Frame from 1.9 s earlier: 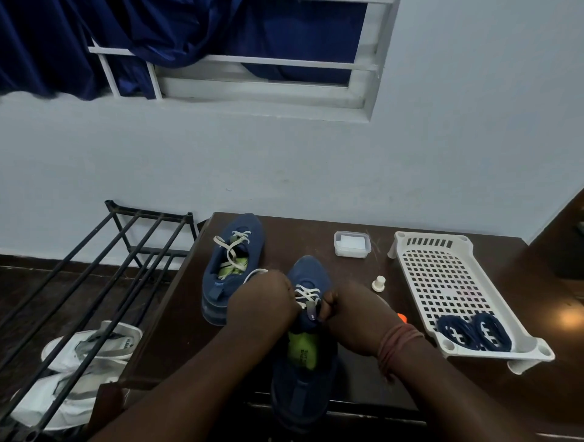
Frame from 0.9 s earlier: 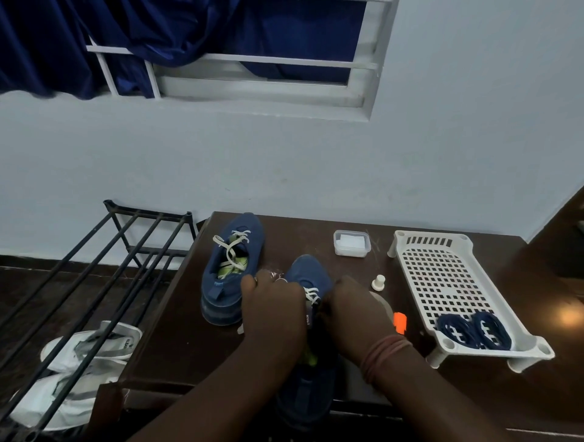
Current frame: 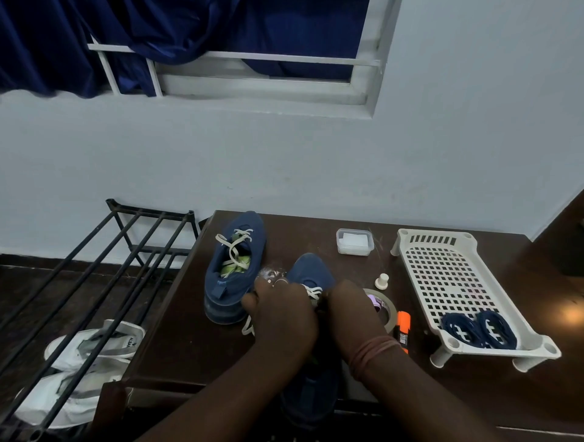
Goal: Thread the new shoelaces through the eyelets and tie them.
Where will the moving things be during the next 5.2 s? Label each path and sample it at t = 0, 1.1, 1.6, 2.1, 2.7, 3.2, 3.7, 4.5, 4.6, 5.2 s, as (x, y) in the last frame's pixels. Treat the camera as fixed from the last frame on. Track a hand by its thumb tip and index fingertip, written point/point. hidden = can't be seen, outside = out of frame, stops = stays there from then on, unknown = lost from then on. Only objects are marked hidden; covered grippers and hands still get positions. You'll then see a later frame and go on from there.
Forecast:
white shoelace: (313, 293) (310, 291) (307, 291) (309, 292) (302, 288) (315, 294) (317, 290) (256, 316) (256, 316) (322, 296)
blue sneaker with green insole: (315, 357) (309, 343) (308, 341) (309, 340) (311, 343) (311, 343) (311, 343) (317, 347) stops
left hand: (310, 296)/(299, 303) (282, 264)/(286, 277) (286, 289)/(274, 286) (280, 287)/(280, 266) (258, 235)/(273, 236) (323, 277)/(330, 244) (320, 266)/(325, 264) (316, 302)/(310, 313) (315, 304)/(308, 314) (318, 297)/(320, 288)
right hand: (318, 295)/(322, 297) (368, 241)/(365, 246) (348, 239)/(355, 260) (390, 204)/(386, 227) (361, 234)/(347, 230) (324, 268)/(321, 267) (322, 269)/(318, 278) (339, 309)/(330, 312) (337, 307)/(330, 312) (339, 299)/(331, 308)

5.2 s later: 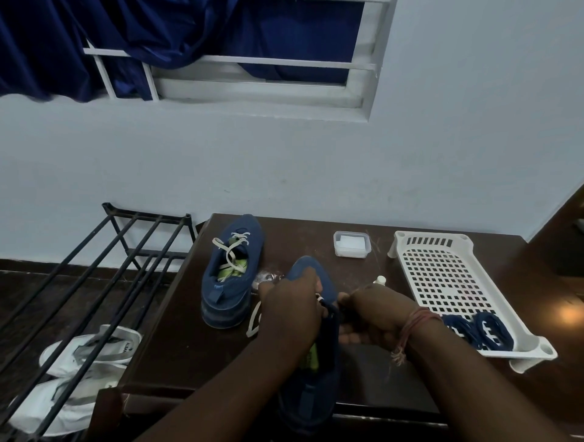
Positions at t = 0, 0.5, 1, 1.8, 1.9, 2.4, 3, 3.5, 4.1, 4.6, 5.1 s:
white shoelace: (319, 299) (307, 295) (310, 298) (305, 297) (305, 295) (306, 289) (309, 288) (310, 290) (307, 285) stops
blue sneaker with green insole: (315, 351) (308, 342) (308, 342) (308, 342) (308, 342) (308, 342) (308, 342) (317, 343) (310, 338) stops
left hand: (315, 300)/(317, 291) (275, 274)/(291, 271) (282, 292)/(282, 301) (264, 293)/(247, 295) (259, 290)/(242, 291) (279, 261)/(272, 275) (305, 290)/(297, 294) (328, 302)/(289, 285) (322, 291)/(296, 300) (303, 296)/(307, 293) (296, 232)/(304, 235)
right hand: (337, 302)/(329, 311) (404, 232)/(402, 231) (372, 242)/(378, 254) (367, 300)/(386, 307) (372, 300)/(393, 304) (347, 282)/(376, 299) (341, 297)/(326, 302) (345, 279)/(328, 275) (326, 289)/(323, 299) (323, 290)/(319, 287) (309, 259)/(304, 254)

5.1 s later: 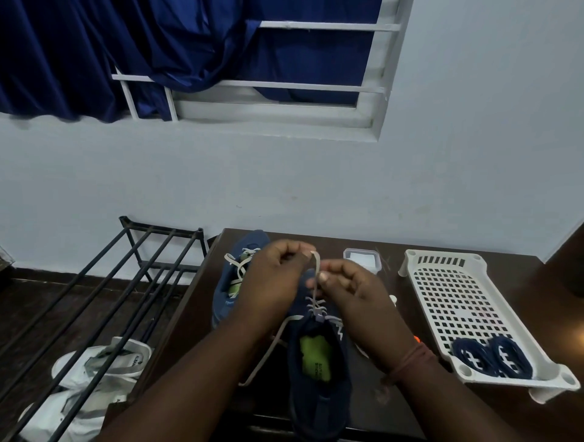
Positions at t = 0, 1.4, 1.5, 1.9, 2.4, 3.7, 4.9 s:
white shoelace: (316, 301) (313, 315) (312, 314) (314, 315) (312, 314) (311, 316) (303, 313)
left hand: (307, 251)/(315, 254) (287, 318)/(289, 320) (286, 318)/(288, 319) (277, 319)/(289, 322) (289, 319)/(293, 322) (284, 314)/(292, 320) (249, 234)/(247, 242)
right hand: (320, 278)/(315, 273) (311, 318)/(312, 326) (309, 319)/(311, 328) (311, 319)/(314, 330) (307, 316)/(308, 325) (305, 318)/(308, 330) (338, 335)/(347, 321)

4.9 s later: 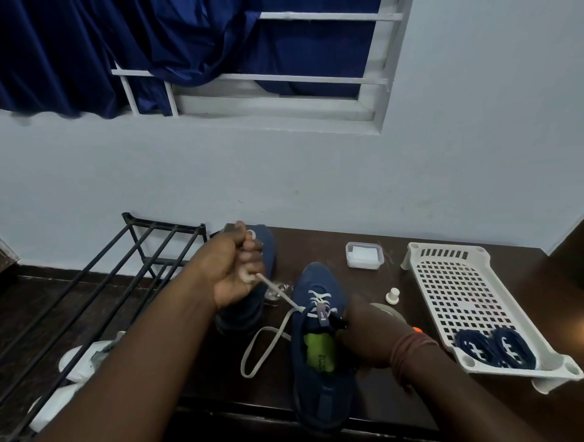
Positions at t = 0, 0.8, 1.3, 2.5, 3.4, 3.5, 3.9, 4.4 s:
white shoelace: (306, 305) (315, 303) (287, 293) (317, 291) (319, 299) stops
left hand: (252, 227)/(249, 235) (296, 305)/(292, 301) (296, 247)/(305, 246) (296, 286)/(286, 293) (302, 303)/(304, 311) (305, 302)/(306, 310) (317, 300)/(302, 313) (324, 306)/(312, 315)
right hand: (341, 327)/(350, 314) (339, 322)/(344, 307) (304, 277)/(302, 278) (339, 293)/(327, 295) (321, 304)/(330, 308) (324, 307)/(331, 320) (330, 309)/(323, 319) (329, 311)/(325, 315)

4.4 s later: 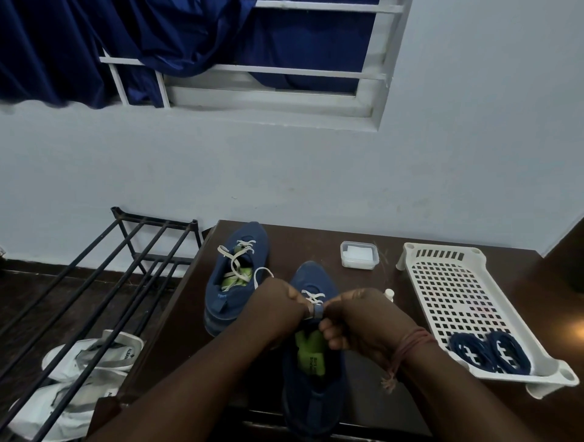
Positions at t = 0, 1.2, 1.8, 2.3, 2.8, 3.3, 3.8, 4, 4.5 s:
white shoelace: (313, 298) (316, 304) (308, 300) (314, 307) (324, 305) (325, 314) (305, 295) (305, 294) (319, 307)
blue sneaker with green insole: (313, 352) (314, 352) (313, 353) (313, 353) (314, 354) (319, 357) (328, 361) (329, 360) (317, 350)
left hand: (316, 308)/(304, 317) (302, 314)/(302, 288) (266, 262)/(279, 259) (325, 295)/(331, 292) (317, 300)/(313, 307) (322, 307)/(315, 315) (327, 308)/(320, 314) (328, 309)/(322, 320) (307, 294)/(324, 294)
right hand: (321, 313)/(317, 318) (393, 239)/(390, 268) (363, 250)/(348, 262) (330, 293)/(341, 289) (337, 307)/(335, 313) (344, 328)/(341, 330) (344, 327)/(340, 328) (345, 322)/(340, 328) (365, 303)/(350, 305)

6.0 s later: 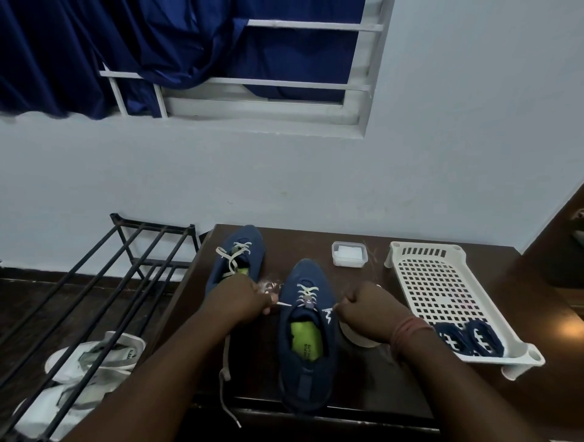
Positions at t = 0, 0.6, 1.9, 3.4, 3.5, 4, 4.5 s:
white shoelace: (307, 298) (309, 305) (320, 256) (313, 298) (309, 296) (300, 297) (309, 283)
left hand: (278, 294)/(265, 314) (269, 208)/(274, 223) (362, 56)/(369, 72) (318, 305)/(308, 303) (313, 299)/(304, 297) (302, 291)/(297, 292) (311, 258)/(308, 264)
right hand: (339, 308)/(354, 317) (372, 237)/(381, 258) (390, 84)/(367, 92) (319, 281)/(325, 278) (319, 287)/(316, 288) (295, 305)/(303, 297) (284, 312)/(296, 307)

